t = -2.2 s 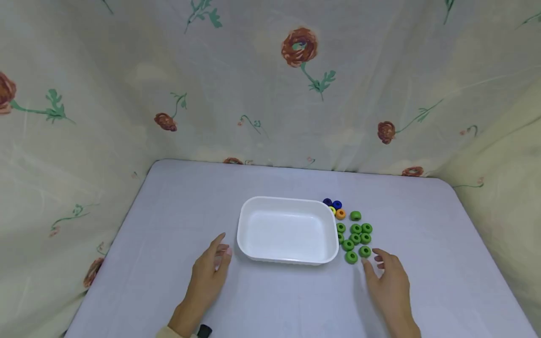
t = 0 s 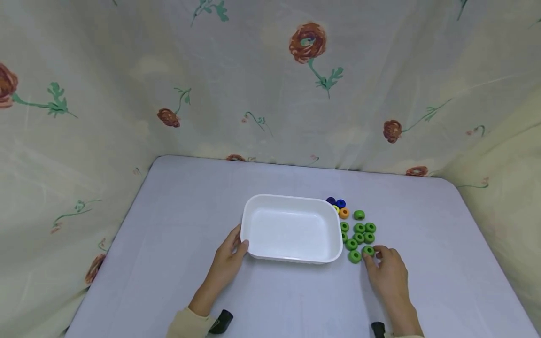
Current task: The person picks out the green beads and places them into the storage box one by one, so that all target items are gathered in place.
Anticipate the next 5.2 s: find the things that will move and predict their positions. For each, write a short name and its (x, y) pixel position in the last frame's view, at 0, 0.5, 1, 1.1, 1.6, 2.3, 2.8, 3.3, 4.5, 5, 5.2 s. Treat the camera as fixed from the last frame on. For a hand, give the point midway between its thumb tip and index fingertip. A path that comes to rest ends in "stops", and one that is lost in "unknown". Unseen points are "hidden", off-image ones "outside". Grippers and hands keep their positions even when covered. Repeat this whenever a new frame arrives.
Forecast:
green bead: (368, 252) (368, 241) (322, 234) (316, 234) (303, 239) (299, 238) stops
right hand: (369, 247) (366, 237) (325, 230) (318, 231) (306, 235) (304, 234) (315, 221) (349, 230) (355, 249) stops

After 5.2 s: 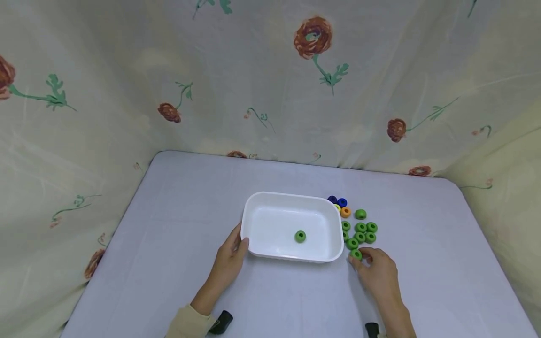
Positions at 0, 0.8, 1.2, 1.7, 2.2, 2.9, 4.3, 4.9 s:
green bead: (356, 254) (360, 251) (350, 232) (318, 229) (311, 235) (305, 238) stops
right hand: (356, 249) (360, 244) (350, 228) (320, 225) (313, 232) (306, 234) (353, 227) (356, 239)

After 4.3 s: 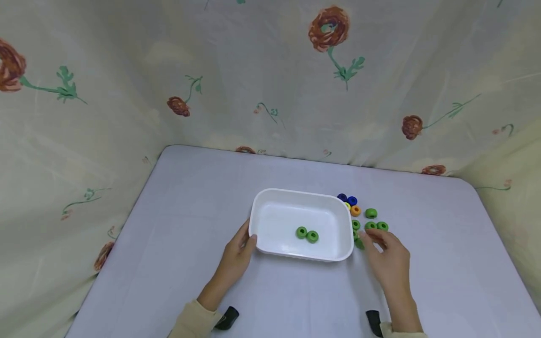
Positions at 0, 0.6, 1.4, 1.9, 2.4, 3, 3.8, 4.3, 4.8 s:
green bead: (359, 243) (362, 243) (362, 243) (361, 243) (367, 238) (355, 217) (313, 224) (309, 226) (308, 226)
right hand: (364, 227) (366, 239) (363, 239) (362, 239) (367, 235) (356, 214) (316, 221) stops

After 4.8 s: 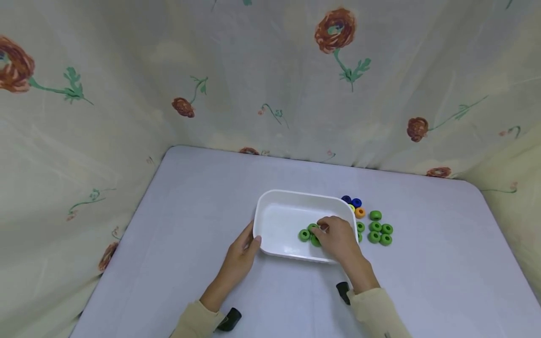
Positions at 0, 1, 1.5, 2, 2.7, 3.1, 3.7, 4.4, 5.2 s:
right hand: (318, 222) (385, 230) (390, 236) (389, 238) (387, 236) (387, 236) (386, 237) (386, 237) (395, 238)

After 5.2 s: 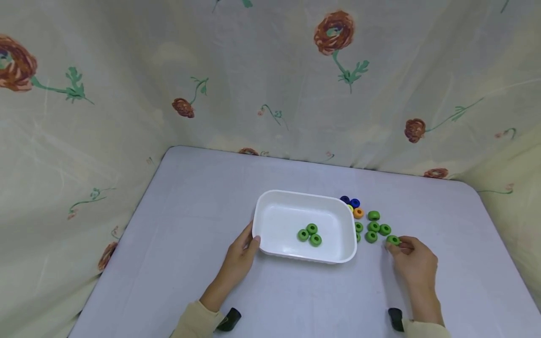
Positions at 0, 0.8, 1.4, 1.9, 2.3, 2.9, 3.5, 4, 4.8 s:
green bead: (392, 240) (371, 220) (332, 226) (321, 229) (316, 229) stops
right hand: (393, 238) (372, 220) (334, 223) (324, 227) (319, 226) (316, 226) (325, 215) (366, 221) (374, 233)

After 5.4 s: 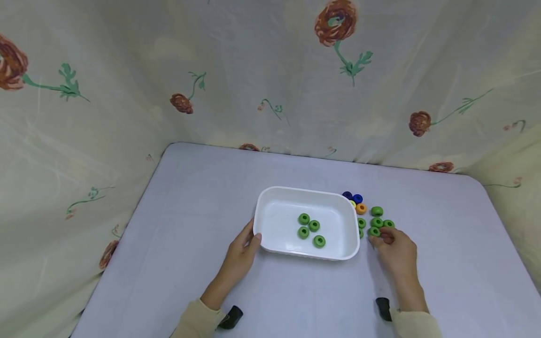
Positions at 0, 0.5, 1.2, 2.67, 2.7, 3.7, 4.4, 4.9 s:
green bead: (374, 232) (373, 232) (376, 230) (329, 226) (327, 227) (316, 227) stops
right hand: (375, 231) (374, 230) (377, 229) (333, 224) (331, 225) (319, 225) (326, 214) (377, 213)

